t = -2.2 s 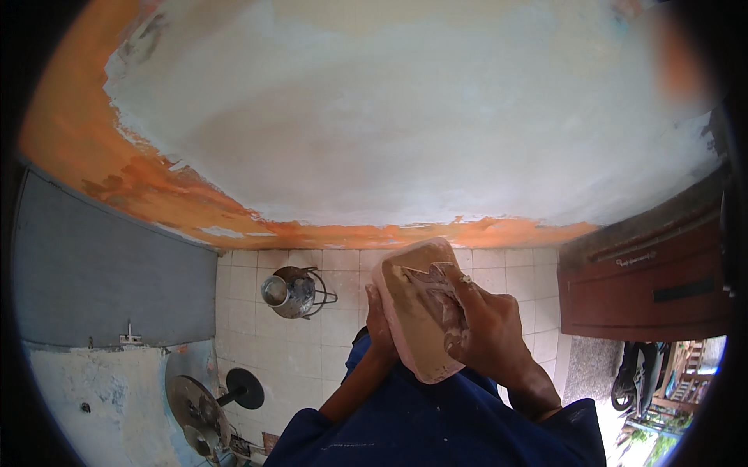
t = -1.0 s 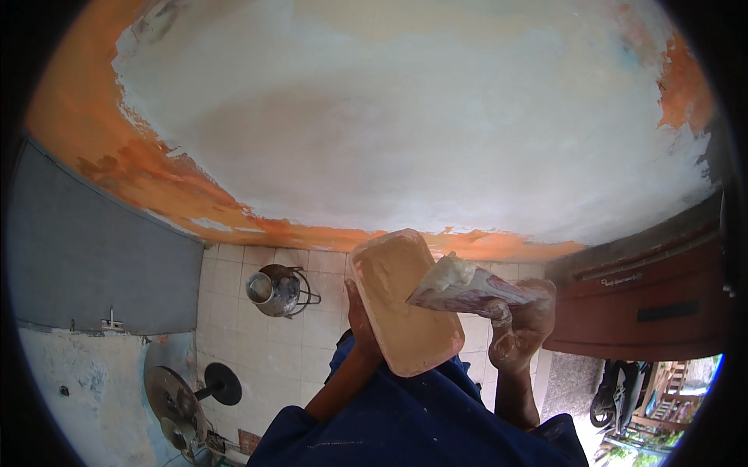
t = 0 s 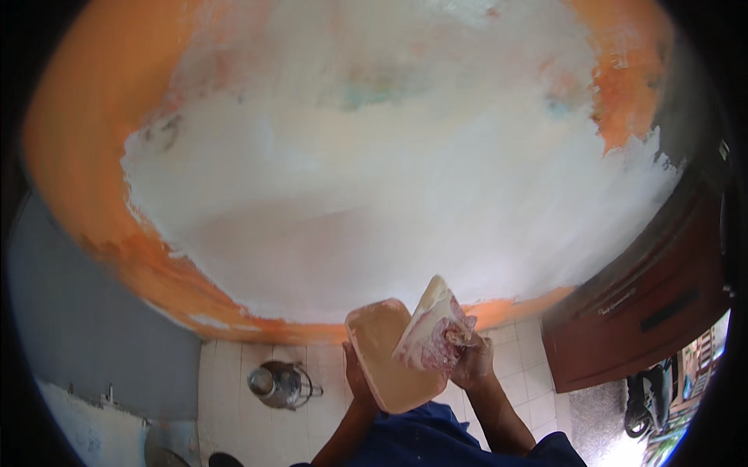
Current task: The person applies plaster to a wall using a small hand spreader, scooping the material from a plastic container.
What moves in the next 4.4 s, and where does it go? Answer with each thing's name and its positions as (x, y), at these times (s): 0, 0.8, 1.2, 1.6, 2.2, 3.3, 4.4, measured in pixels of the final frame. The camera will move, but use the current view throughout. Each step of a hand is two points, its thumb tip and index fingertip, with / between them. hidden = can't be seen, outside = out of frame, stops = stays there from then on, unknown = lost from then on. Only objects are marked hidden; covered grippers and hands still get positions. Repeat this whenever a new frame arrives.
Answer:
pink plastic container of plaster: (390, 356) (404, 351) (432, 338) (458, 325) (443, 319) hidden hidden
red plaster-covered hand spreader: (432, 330) (440, 320) (495, 270) (593, 88) outside outside outside
left hand: (346, 345)/(372, 327) (367, 327)/(396, 311) unknown
right hand: (451, 335)/(442, 318) (451, 322)/(449, 306) (509, 273)/(503, 259) (609, 91)/(605, 74) outside outside outside

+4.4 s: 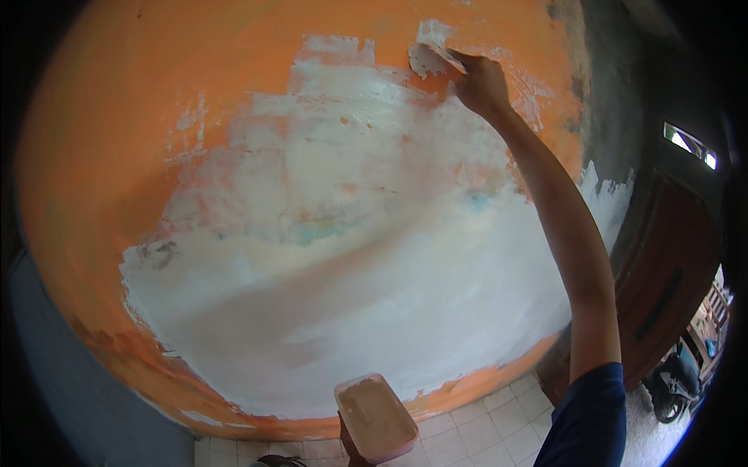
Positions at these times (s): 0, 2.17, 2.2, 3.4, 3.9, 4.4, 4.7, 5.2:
pink plastic container of plaster: hidden (352, 423) (350, 424) (335, 432) (343, 424) (337, 420) (342, 427) (341, 425)
red plaster-covered hand spreader: (442, 57) (447, 61) (446, 56) (415, 50) (443, 75) (429, 131) (437, 82) (424, 135)
right hand: (458, 76)/(446, 51) (454, 80)/(448, 66) (454, 73)/(448, 60) (427, 72)/(424, 62) (454, 95)/(445, 80) (420, 157)/(415, 139) (452, 97)/(446, 83) (440, 152)/(429, 137)

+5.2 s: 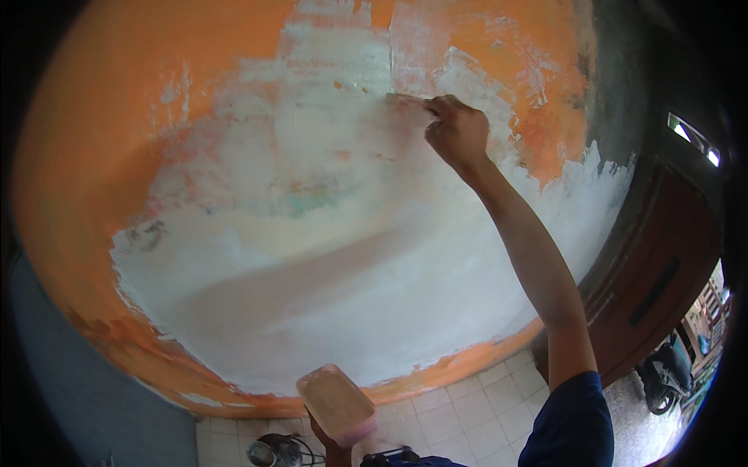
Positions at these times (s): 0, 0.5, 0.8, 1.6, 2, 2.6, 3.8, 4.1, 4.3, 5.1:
pink plastic container of plaster: (335, 405) (336, 403) (338, 400) (339, 396) (373, 392) (394, 412) (406, 427) (401, 425) (405, 427) (411, 437)
red plaster-covered hand spreader: (421, 103) (429, 108) (426, 128) (413, 175) (374, 365) (431, 383) (454, 363) (451, 353) (449, 358) (464, 381)
left hand: (308, 402)/(326, 385) (310, 398)/(329, 381) (312, 398)/(331, 383) (312, 387)/(334, 369) (344, 381)/(369, 365) (356, 396)/(379, 381) (358, 406)/(385, 393) (353, 405)/(377, 393) (354, 407)/(377, 396) (365, 414)/(386, 402)
right hand: (437, 121)/(426, 105) (418, 131)/(415, 113) (429, 145)/(419, 131) (431, 129)/(413, 141) (418, 374)/(388, 366) (457, 413)/(439, 405) (465, 344)/(461, 332) (452, 340)/(444, 314) (450, 336)/(438, 327) (460, 365)/(448, 355)

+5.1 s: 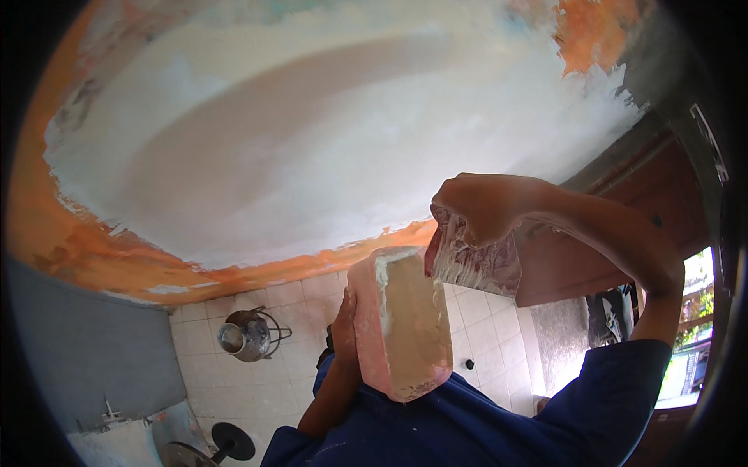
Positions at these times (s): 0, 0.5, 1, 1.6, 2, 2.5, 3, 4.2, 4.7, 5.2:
pink plastic container of plaster: (401, 323) (401, 324) (397, 308) (389, 292) (385, 292) (378, 279) (383, 237) hidden (343, 255) (331, 266)
red plaster-covered hand spreader: (473, 257) (475, 288) (478, 283) (468, 270) (465, 267) (453, 253) (500, 37) hidden outside outside
left hand: (346, 293)/(370, 275) (351, 292)/(377, 273) (338, 281)/(368, 263) (327, 270)/(366, 247) (322, 270)/(363, 246) (318, 262)/(356, 238) (325, 222)/(364, 202) unknown
right hand: (472, 235)/(454, 220) (468, 277)/(461, 259) (471, 266)/(473, 256) (467, 244)/(466, 237) (474, 242)/(465, 232) (474, 232)/(453, 228) (541, 45)/(513, 29) unknown

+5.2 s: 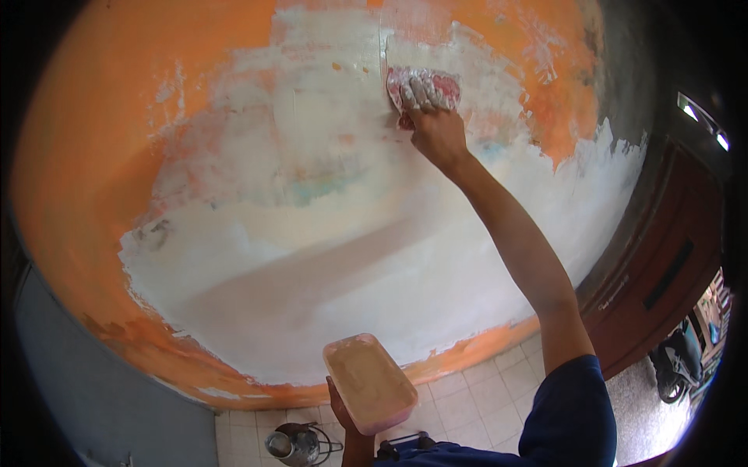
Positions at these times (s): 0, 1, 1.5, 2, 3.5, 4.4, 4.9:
pink plastic container of plaster: (369, 383) (367, 390) (365, 401) (367, 401) (357, 408) stops
red plaster-covered hand spreader: (422, 90) (415, 130) (417, 144) (441, 160) (446, 172) (425, 171) (431, 268)
left hand: (329, 378)/(349, 360) (327, 390)/(347, 370) (324, 396)/(344, 377) (327, 397)/(350, 378) (318, 404)/(339, 381) unknown
right hand: (412, 121)/(403, 107) (422, 150)/(401, 132) (408, 176)/(398, 152) (444, 184)/(419, 154) (439, 193)/(429, 165) (425, 204)/(414, 173) (433, 277)/(414, 261)

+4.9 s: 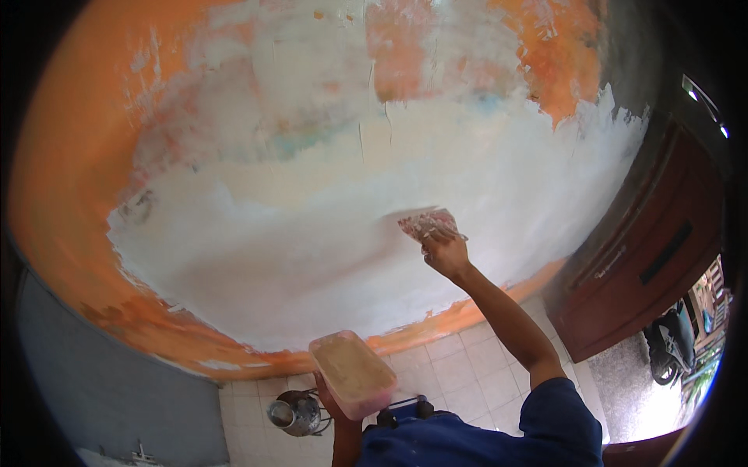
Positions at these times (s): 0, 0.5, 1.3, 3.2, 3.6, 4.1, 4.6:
pink plastic container of plaster: (353, 375) (360, 377) (347, 380) (320, 387) (322, 393) (328, 392) (331, 384)
red plaster-covered hand spreader: (428, 225) (400, 164) (359, 162) (340, 207) (352, 234) (363, 224) (401, 135)
left hand: (320, 369)/(338, 347) (323, 373)/(342, 350) (309, 376)/(324, 352) (288, 385)/(302, 362) (287, 395)/(299, 372) (292, 395)/(306, 374) (296, 388)/(310, 367)
right hand: (429, 235)/(409, 218) (387, 195)/(383, 165) (347, 194)/(342, 167) (332, 231)/(323, 209) (349, 260)/(331, 236) (360, 249)/(346, 226) (397, 168)/(388, 136)

